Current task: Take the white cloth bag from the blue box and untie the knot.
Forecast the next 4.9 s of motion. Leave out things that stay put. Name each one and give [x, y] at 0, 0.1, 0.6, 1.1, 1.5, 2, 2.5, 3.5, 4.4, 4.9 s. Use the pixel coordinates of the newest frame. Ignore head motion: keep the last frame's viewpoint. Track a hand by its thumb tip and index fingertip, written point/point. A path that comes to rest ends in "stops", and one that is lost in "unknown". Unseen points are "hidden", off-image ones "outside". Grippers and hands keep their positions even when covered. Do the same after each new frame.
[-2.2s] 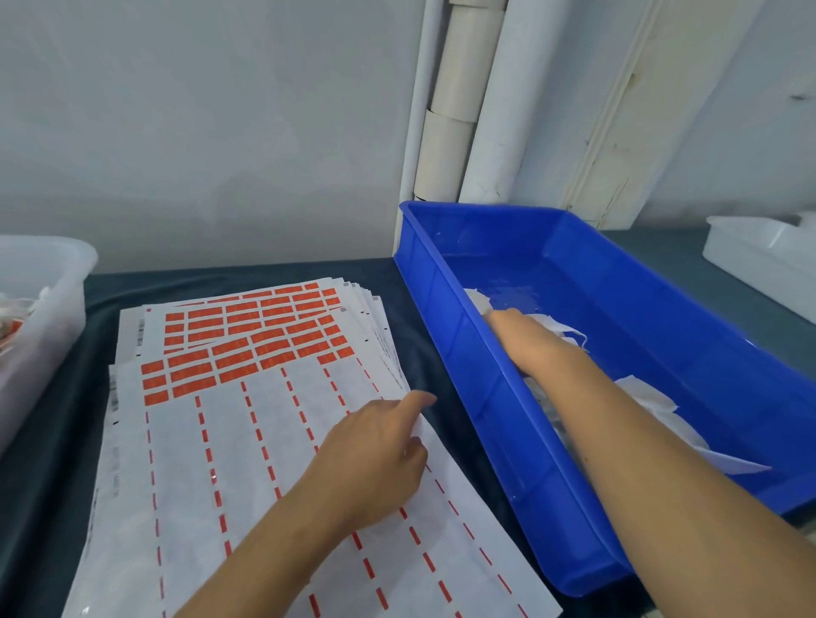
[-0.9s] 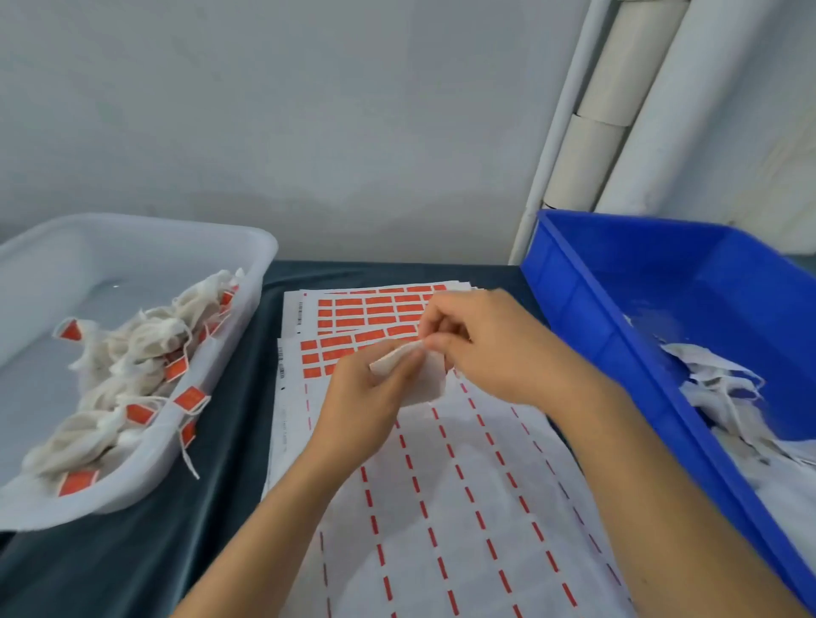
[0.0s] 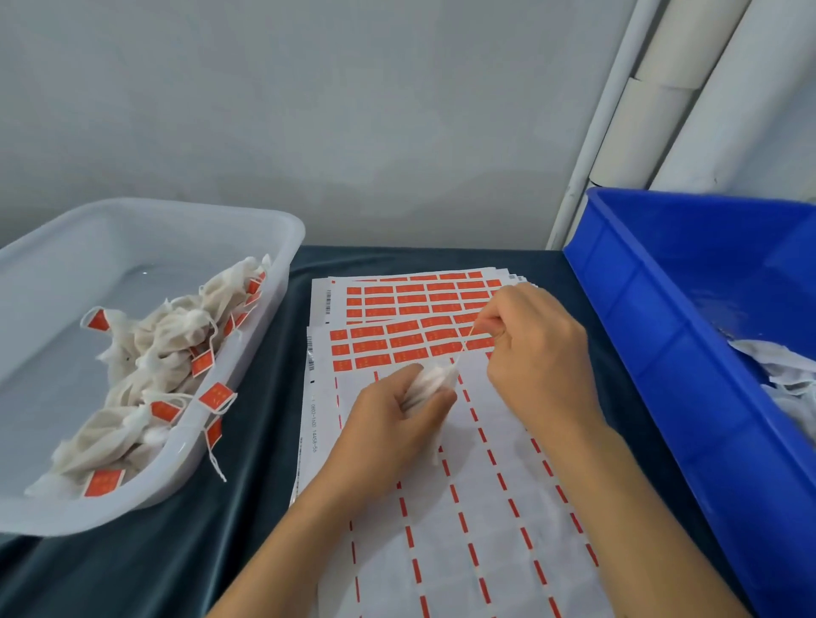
white cloth drawstring bag: [430, 385] [436, 391] [426, 409] [429, 385] [439, 387] [420, 384] [432, 394] [433, 393] [412, 378] [424, 388]
left hand: [452, 387]/[448, 403] [456, 391]/[450, 410] [430, 368]/[444, 390] [429, 366]/[442, 390] [437, 374]/[449, 396] [430, 353]/[448, 364] [444, 377]/[443, 415] [441, 389]/[450, 390] [422, 364]/[431, 379] [439, 376]/[453, 392]
right hand: [482, 323]/[490, 323] [491, 321]/[502, 314] [499, 351]/[498, 348] [441, 384]/[426, 341] [454, 378]/[446, 364] [447, 375]/[436, 382] [448, 370]/[441, 373] [457, 365]/[445, 365] [436, 374]/[429, 364] [446, 367]/[444, 365]

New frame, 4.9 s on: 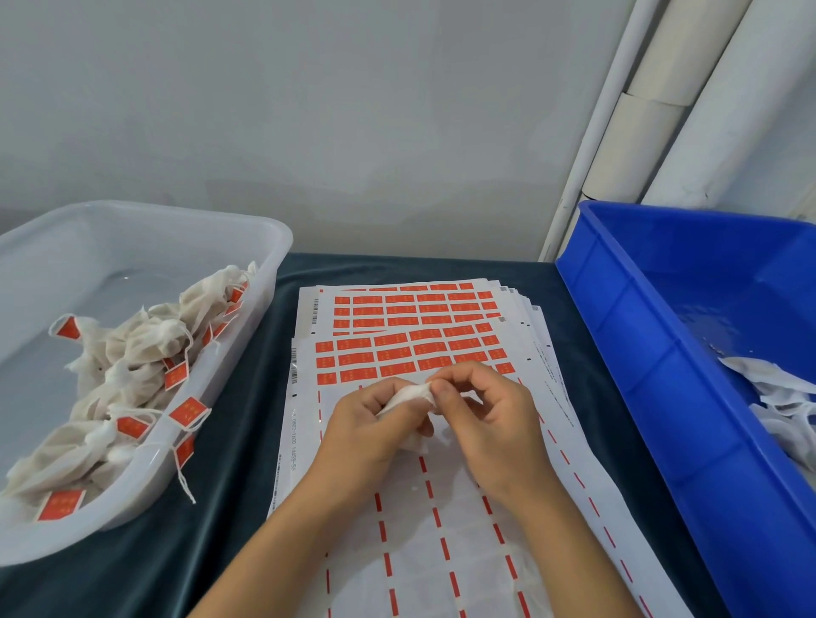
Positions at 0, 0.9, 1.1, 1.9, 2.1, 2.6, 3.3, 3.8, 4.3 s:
white cloth drawstring bag: [409, 405] [401, 410] [403, 405] [400, 394] [399, 401] [408, 425] [409, 425] [417, 442] [412, 440]
left hand: [426, 392]/[439, 410] [407, 380]/[424, 417] [410, 380]/[425, 416] [413, 378]/[419, 398] [416, 377]/[422, 367] [416, 388]/[431, 405] [452, 408]/[463, 420] [429, 402]/[443, 417] [415, 383]/[430, 390]
right hand: [433, 383]/[430, 382] [416, 402]/[422, 382] [421, 403]/[429, 383] [429, 390]/[429, 388] [430, 387]/[428, 386] [466, 373]/[460, 379] [495, 368]/[493, 375] [476, 366]/[477, 367] [466, 382]/[494, 362]

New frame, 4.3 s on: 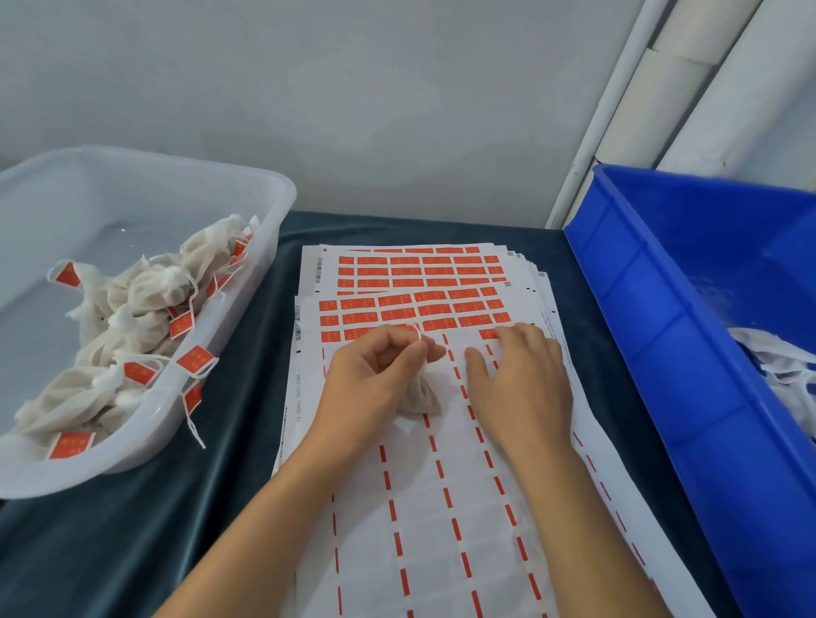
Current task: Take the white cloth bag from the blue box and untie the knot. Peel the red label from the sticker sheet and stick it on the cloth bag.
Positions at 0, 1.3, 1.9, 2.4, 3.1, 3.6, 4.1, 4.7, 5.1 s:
right hand: [471, 343]/[500, 325] [472, 319]/[496, 313] stops

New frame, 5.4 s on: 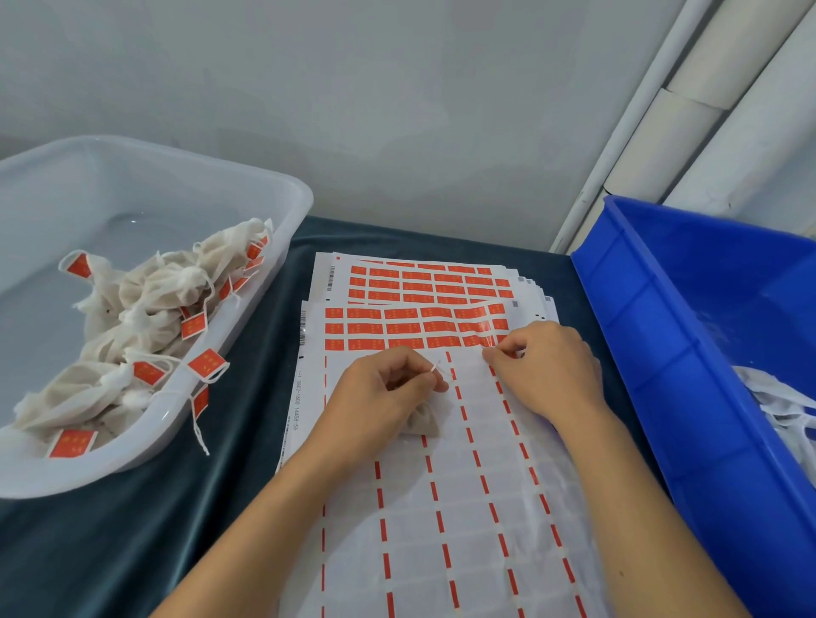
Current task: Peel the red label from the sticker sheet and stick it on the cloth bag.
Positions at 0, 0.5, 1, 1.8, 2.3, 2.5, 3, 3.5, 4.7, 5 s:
red sticker label: hidden [500, 359] [500, 359] [491, 344] [495, 353] [501, 349] [518, 340] [550, 314] [458, 340] [463, 325]
left hand: [430, 372]/[444, 380] [430, 371]/[443, 381] [431, 371]/[443, 380] [429, 370]/[442, 378] [430, 371]/[441, 379] [429, 370]/[440, 379] [429, 369]/[440, 378] [427, 365]/[441, 379] [421, 351]/[436, 365] [419, 355]/[436, 372]
right hand: [485, 342]/[500, 362] [480, 347]/[493, 348] [476, 349]/[496, 341] [482, 348]/[487, 351] [484, 350]/[496, 363] [485, 350]/[498, 366] [529, 325]/[536, 342] [572, 301]/[562, 309] [482, 338]/[454, 339] [469, 351]/[461, 325]

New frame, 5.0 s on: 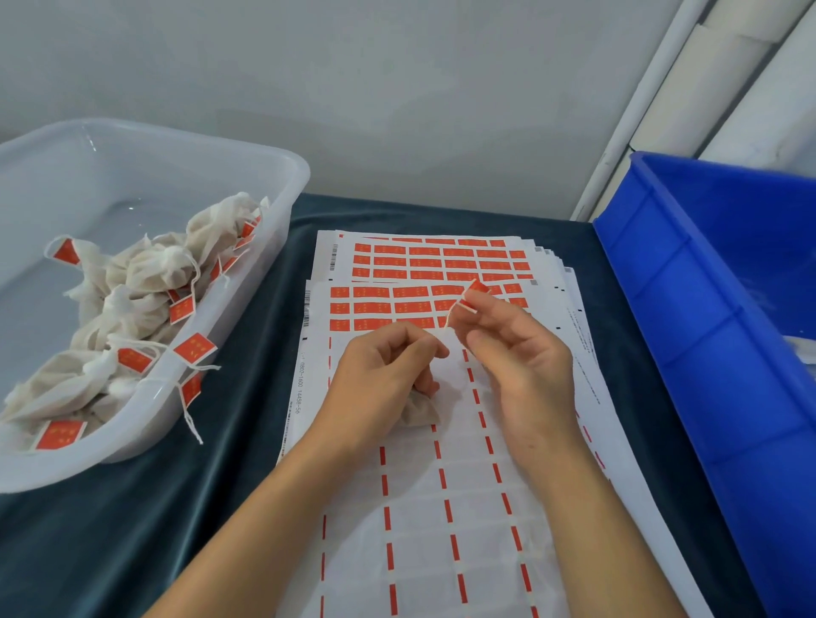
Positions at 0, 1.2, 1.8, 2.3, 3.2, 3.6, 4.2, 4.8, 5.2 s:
red sticker label: [471, 298] [474, 305] [511, 300] [459, 351] [456, 351] [450, 351] [433, 344] [437, 342] [450, 347]
left hand: [426, 333]/[445, 351] [430, 336]/[442, 352] [430, 333]/[442, 349] [435, 335]/[449, 351] [442, 336]/[457, 354] [441, 336]/[451, 353] [431, 331]/[435, 352] [437, 330]/[437, 347] [444, 339]/[443, 349]
right hand: [480, 328]/[470, 299] [459, 336]/[471, 302] [524, 303]/[513, 292] [460, 341]/[455, 330] [459, 340]/[455, 331] [457, 337]/[453, 322] [444, 349]/[434, 341] [452, 343]/[446, 341] [460, 342]/[453, 346]

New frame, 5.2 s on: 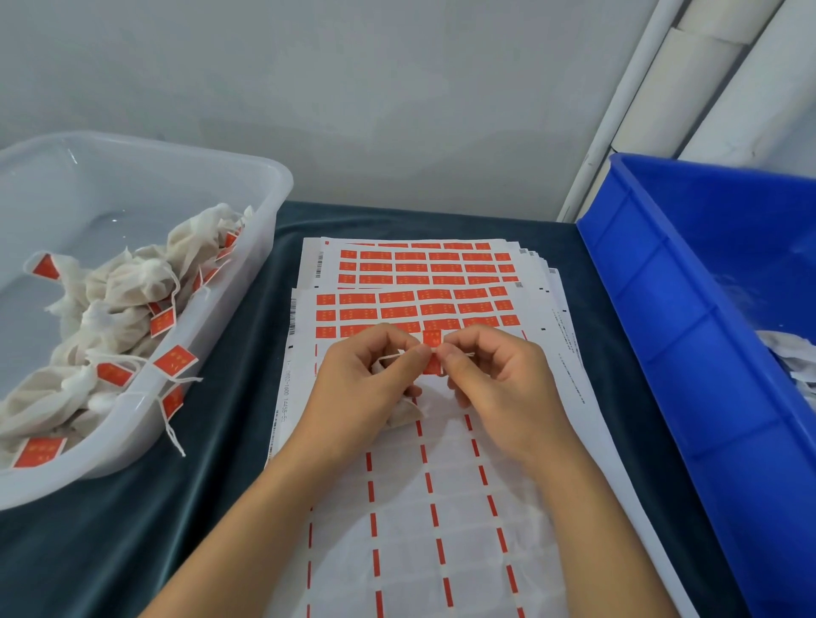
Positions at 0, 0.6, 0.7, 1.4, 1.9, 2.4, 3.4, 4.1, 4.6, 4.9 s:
white cloth drawstring bag: [403, 410] [384, 379] [383, 378] [371, 364] [385, 403] [387, 402] [375, 365] stops
red sticker label: [432, 352] [434, 357] [430, 355] [407, 359] [406, 355] [417, 351] [417, 342] [436, 350] stops
left hand: [427, 344]/[426, 354] [435, 357]/[442, 348] [436, 355]/[442, 345] [399, 341]/[419, 331] [391, 341]/[411, 331] [403, 338]/[417, 334] [418, 340]/[423, 324] [424, 340]/[435, 340] stops
right hand: [442, 346]/[436, 351] [442, 353]/[433, 357] [441, 355]/[434, 357] [438, 355]/[426, 339] [435, 354]/[404, 343] [434, 348]/[425, 356] [438, 342]/[429, 349] [447, 331]/[440, 333] [447, 332]/[437, 338] [448, 333]/[438, 339]

